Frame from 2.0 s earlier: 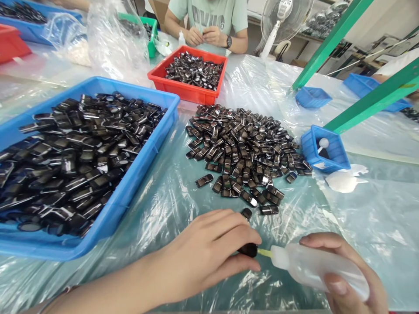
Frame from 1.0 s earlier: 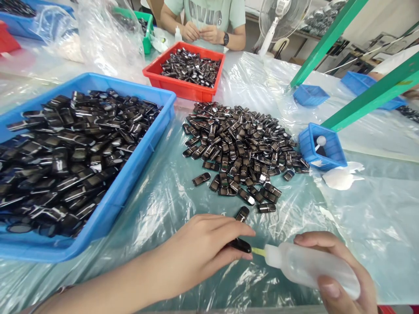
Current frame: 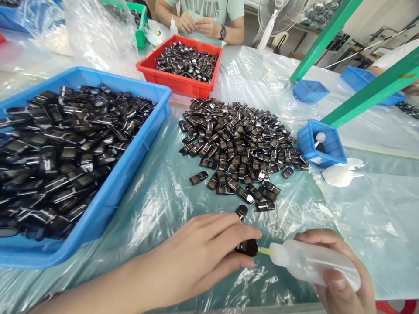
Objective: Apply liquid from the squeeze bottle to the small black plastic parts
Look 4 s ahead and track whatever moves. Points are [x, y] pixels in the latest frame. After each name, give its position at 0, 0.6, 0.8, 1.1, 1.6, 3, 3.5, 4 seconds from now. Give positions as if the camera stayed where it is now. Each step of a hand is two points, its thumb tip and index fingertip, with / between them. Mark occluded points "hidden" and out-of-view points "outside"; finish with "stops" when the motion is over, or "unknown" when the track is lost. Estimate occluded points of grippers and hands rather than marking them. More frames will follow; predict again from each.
translucent squeeze bottle with yellow nozzle: [314, 264] [313, 266] [316, 265] [337, 228] [325, 222] [325, 222] [325, 222] hidden
small black plastic part: [247, 247] [246, 247] [245, 244] [221, 189] [218, 184] [240, 231] [127, 142] hidden
left hand: [255, 258]/[258, 240] [257, 258]/[259, 237] [254, 256]/[259, 235] [219, 188]/[232, 197] [217, 187]/[219, 184] [240, 241]/[256, 231] [146, 169]/[132, 128] [193, 179]/[200, 168]
right hand: [328, 260]/[303, 242] [326, 267]/[302, 242] [335, 266]/[307, 241] [336, 231]/[321, 220] [299, 250]/[298, 240] [252, 228]/[249, 232] unknown

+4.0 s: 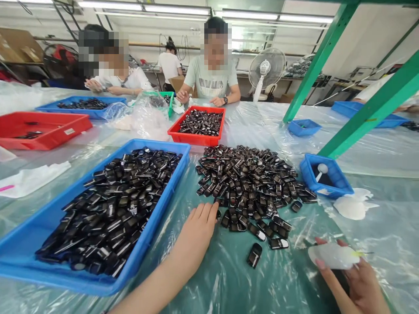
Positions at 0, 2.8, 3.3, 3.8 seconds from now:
left hand: [213, 215]/[217, 204] [253, 273]/[273, 263] [256, 271]/[267, 262] [255, 270]/[273, 255]

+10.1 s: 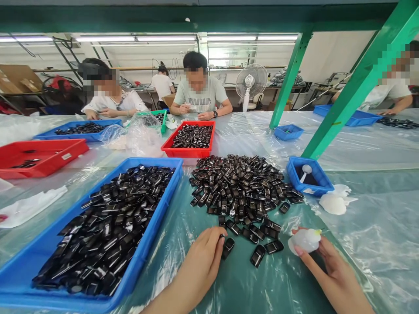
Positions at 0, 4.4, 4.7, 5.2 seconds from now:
translucent squeeze bottle with yellow nozzle: [304, 242] [295, 276] [296, 278] [298, 282]
small black plastic part: [227, 247] [250, 269] stops
left hand: [220, 238]/[228, 241] [239, 270]/[258, 263] stops
right hand: [296, 246]/[295, 232] [310, 295]/[302, 281] [313, 298]/[304, 282] [313, 302]/[302, 280]

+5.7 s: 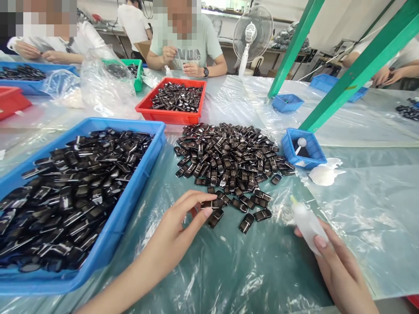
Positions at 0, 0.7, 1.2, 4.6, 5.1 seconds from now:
translucent squeeze bottle with yellow nozzle: [303, 236] [306, 214] [306, 214] hidden hidden
small black plastic part: [212, 204] [216, 207] [220, 216] hidden hidden
small black plastic part: [211, 188] [211, 188] [211, 188] [221, 219] [226, 228]
left hand: [209, 208]/[219, 203] [216, 206]/[219, 210] [220, 210]/[223, 223] [217, 223]/[229, 224] [220, 232]/[234, 225]

